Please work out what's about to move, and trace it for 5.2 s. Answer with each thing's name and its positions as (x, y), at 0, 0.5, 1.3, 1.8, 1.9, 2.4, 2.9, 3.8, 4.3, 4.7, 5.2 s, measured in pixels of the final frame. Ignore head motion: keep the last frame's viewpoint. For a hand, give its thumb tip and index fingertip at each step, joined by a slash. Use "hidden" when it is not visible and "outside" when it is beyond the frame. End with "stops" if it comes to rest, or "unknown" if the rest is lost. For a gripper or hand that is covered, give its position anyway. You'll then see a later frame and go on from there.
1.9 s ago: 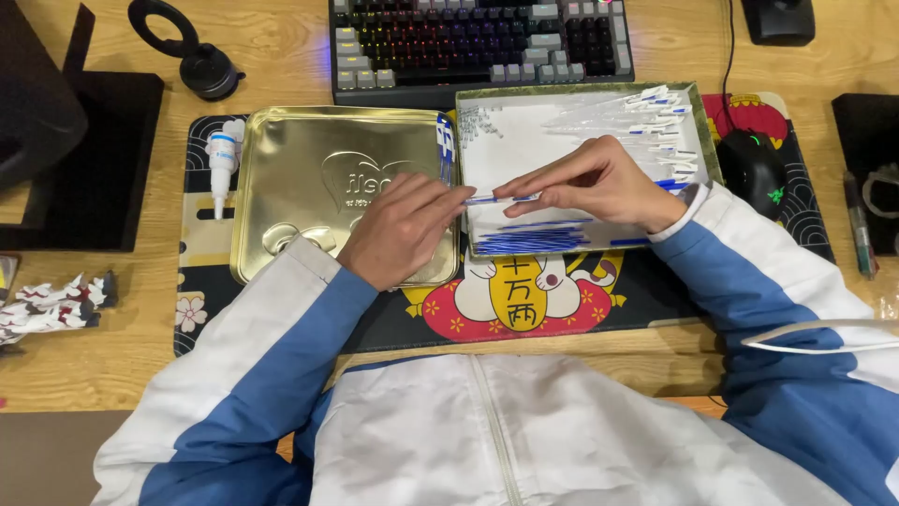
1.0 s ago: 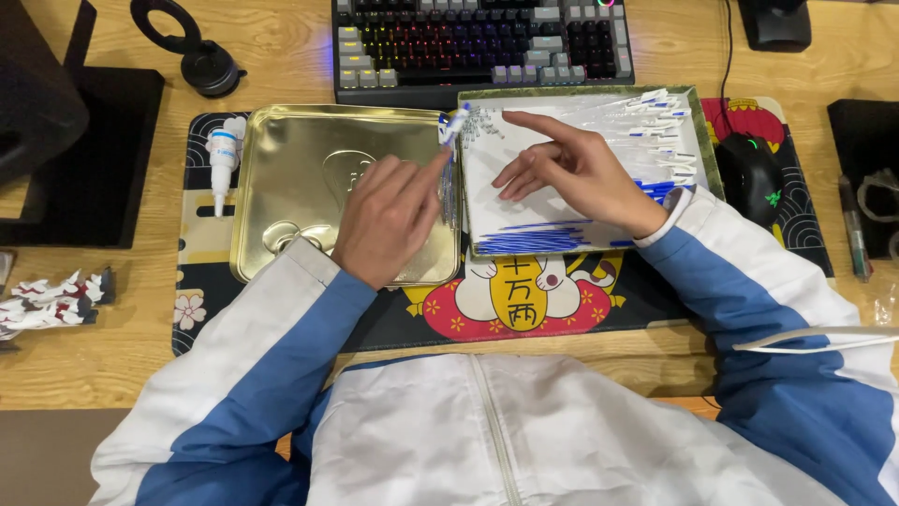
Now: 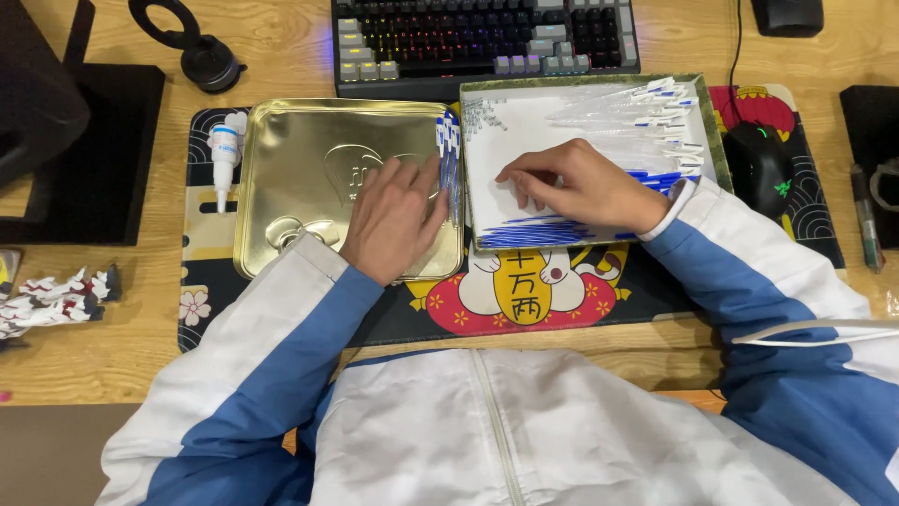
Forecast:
clear pen barrel with white clip: hidden hidden (626, 117) (498, 167) (487, 170) (493, 143) (491, 143) (489, 143) (491, 145) (495, 149) (499, 154)
left hand: (445, 194)/(438, 161) (444, 186)/(438, 151) (448, 180)/(437, 149) (455, 181)/(465, 144) (470, 193)/(484, 164) (441, 174)/(447, 159) (442, 174)/(449, 159) (444, 174)/(450, 161) (445, 176)/(451, 164) (449, 180)/(455, 168) (453, 183)/(459, 169)
right hand: (518, 175)/(501, 181) (616, 155)/(619, 133) (621, 120)/(625, 110) (496, 168)/(485, 167) (489, 173)/(479, 169) (541, 119)/(514, 102) (501, 173)/(497, 147) (509, 168)/(501, 134) (517, 159)/(522, 146) (523, 163)/(530, 149) (529, 163)/(533, 149)

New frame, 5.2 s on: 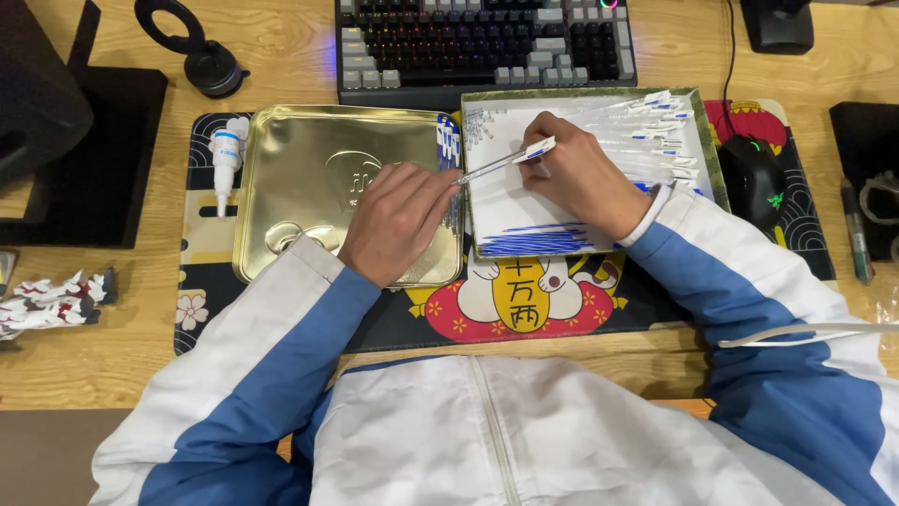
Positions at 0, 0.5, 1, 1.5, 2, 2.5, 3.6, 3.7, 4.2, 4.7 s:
clear pen barrel with white clip: (501, 163) (502, 161) (500, 158) (500, 158) (481, 142) (483, 138) (476, 142) (476, 142) (474, 134) (475, 133)
thin blue ink refill: hidden hidden hidden hidden hidden hidden hidden (537, 244) (545, 199) (591, 113)
left hand: (455, 190)/(461, 177) (454, 190)/(460, 177) (454, 188)/(461, 175) (452, 189)/(459, 177) (437, 176)/(436, 163) stops
right hand: (529, 171)/(532, 158) (528, 164)/(524, 150) (517, 171)/(520, 165) (524, 175)/(534, 171) (526, 125)/(528, 114) (537, 109)/(538, 101) (502, 246)/(510, 239) (503, 247)/(513, 242) (516, 180)/(512, 175) (558, 125)/(543, 118)

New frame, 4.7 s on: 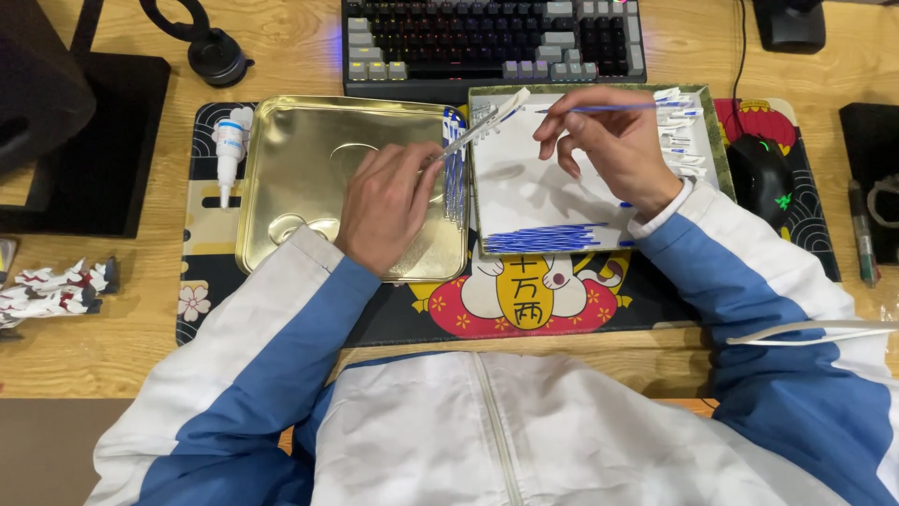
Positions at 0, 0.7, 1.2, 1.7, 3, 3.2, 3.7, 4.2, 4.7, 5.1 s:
clear pen barrel with white clip: (482, 126) (493, 136) (492, 137) (494, 143) (495, 141) (496, 140) (497, 142) (499, 144) (499, 145) (503, 151)
thin blue ink refill: (601, 108) (617, 83) (611, 73) (481, 150) (478, 150) (477, 149) (479, 151) (482, 151) (484, 151) (487, 158)
blue plastic pen plunger: hidden hidden hidden hidden (625, 179) (625, 179) (625, 179) (625, 177) (663, 146) (598, 137)
left hand: (437, 167)/(438, 156) (444, 171)/(445, 160) (445, 172)/(444, 159) (449, 177)/(447, 163) (449, 175)/(446, 158) (449, 175)/(446, 158) (448, 174)/(448, 157) (451, 173)/(450, 160) stops
right hand: (567, 120)/(552, 112) (568, 101)/(545, 99) (561, 100)/(543, 107) (535, 194)/(531, 187) (645, 209)/(646, 197) (644, 207)/(650, 202) (639, 200)/(639, 189) (642, 202)/(644, 195) (665, 157)/(658, 147) (579, 153)/(568, 145)

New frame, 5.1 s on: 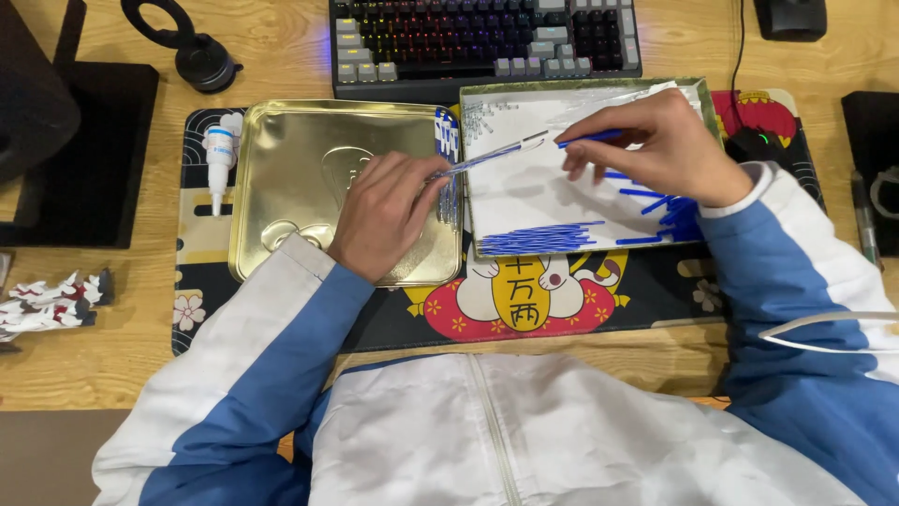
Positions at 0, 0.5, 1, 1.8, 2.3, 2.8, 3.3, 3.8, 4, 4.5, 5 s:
clear pen barrel with white clip: (494, 153) (498, 160) (501, 163) (514, 183) (510, 172) (512, 191) (507, 202) (512, 191) (512, 190) (410, 143) (430, 162)
thin blue ink refill: (478, 160) (480, 166) (482, 167) (492, 185) (487, 177) hidden hidden hidden hidden hidden hidden
blue plastic pen plunger: (590, 138) (575, 136) (578, 146) (566, 179) (564, 159) (562, 165) (559, 172) (557, 179) (559, 176) (410, 111) (431, 128)
left hand: (445, 182)/(444, 167) (447, 182)/(448, 169) (443, 182)/(449, 169) (448, 193)/(468, 179) (456, 194)/(466, 177) (461, 203)/(478, 183) (454, 206)/(476, 184) (462, 209)/(481, 190) (465, 210)/(480, 186) (416, 190)/(404, 141) (434, 200)/(424, 162)
right hand: (571, 154)/(560, 146) (561, 144)/(541, 138) (560, 157)/(536, 149) (574, 173)/(520, 182) (523, 174)/(509, 168) (498, 203)/(472, 195) (538, 199)/(474, 207) (497, 211)/(479, 200) (501, 205)/(480, 196) (514, 161)/(489, 148) (515, 176)/(506, 176)

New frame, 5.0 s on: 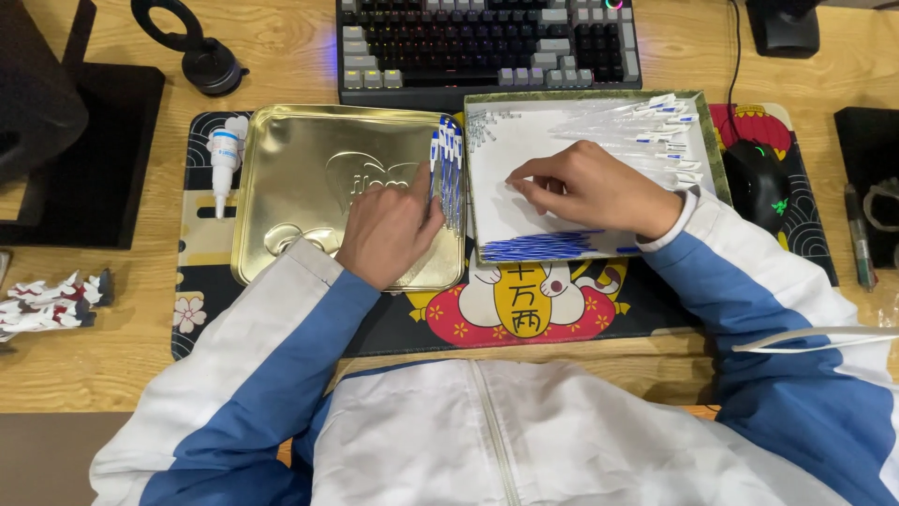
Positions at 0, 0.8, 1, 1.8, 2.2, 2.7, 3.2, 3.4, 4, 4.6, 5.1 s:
clear pen barrel with white clip: hidden hidden hidden hidden (638, 156) (569, 176) (496, 197) (514, 179) (445, 85) (451, 100) (461, 102)
left hand: (439, 206)/(428, 168) (452, 188)/(429, 156) (454, 186)/(430, 151) (452, 185)/(431, 142) (448, 181)/(431, 138) (454, 187)/(470, 153) (463, 206)/(483, 185) (449, 193)/(471, 173) (416, 159)/(426, 145) (425, 165)/(433, 157) (425, 166)/(435, 153)
right hand: (520, 183)/(511, 183) (597, 170)/(593, 162) (604, 171)/(599, 161) (612, 176)/(619, 166) (623, 164)/(630, 153) (519, 176)/(497, 163) (493, 206)/(477, 184) (551, 120)/(517, 122) (504, 180)/(489, 147) (504, 191)/(486, 180) (506, 200)/(491, 195)

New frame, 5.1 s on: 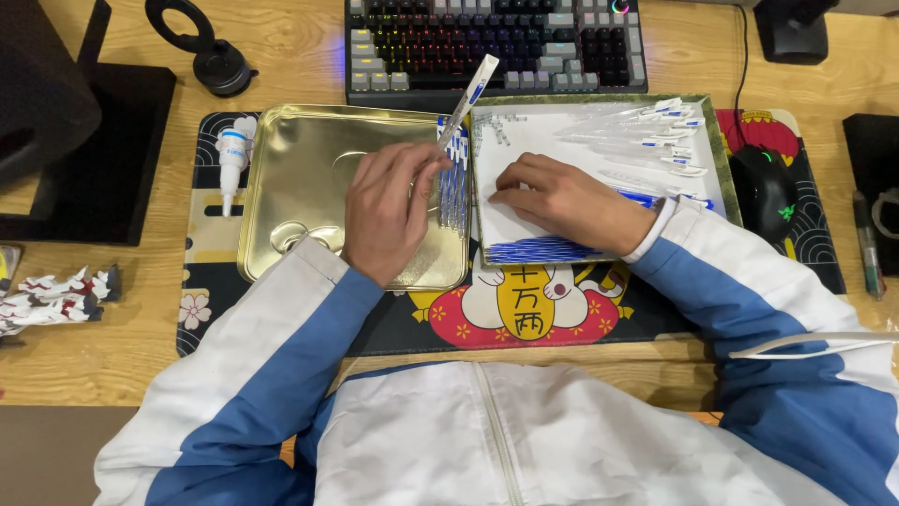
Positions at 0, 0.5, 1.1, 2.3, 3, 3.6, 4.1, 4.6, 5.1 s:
clear pen barrel with white clip: (466, 104) (475, 107) (497, 131) (505, 150) (510, 149) (510, 155) (508, 159) (505, 144) (502, 145)
left hand: (430, 167)/(440, 154) (432, 167)/(442, 154) (440, 175)/(445, 161) (449, 185)/(452, 166) (454, 190)/(458, 167) (456, 192)/(460, 177) (452, 190)/(457, 183) (456, 191)/(460, 178) (453, 187)/(452, 175)
right hand: (511, 202)/(496, 197) (503, 207)/(500, 205) (549, 117)/(558, 102) (562, 105)/(575, 97) (577, 93)/(583, 92) (562, 113)/(566, 110) (555, 129)/(569, 119) (554, 178)/(540, 162) (656, 245)/(640, 224)

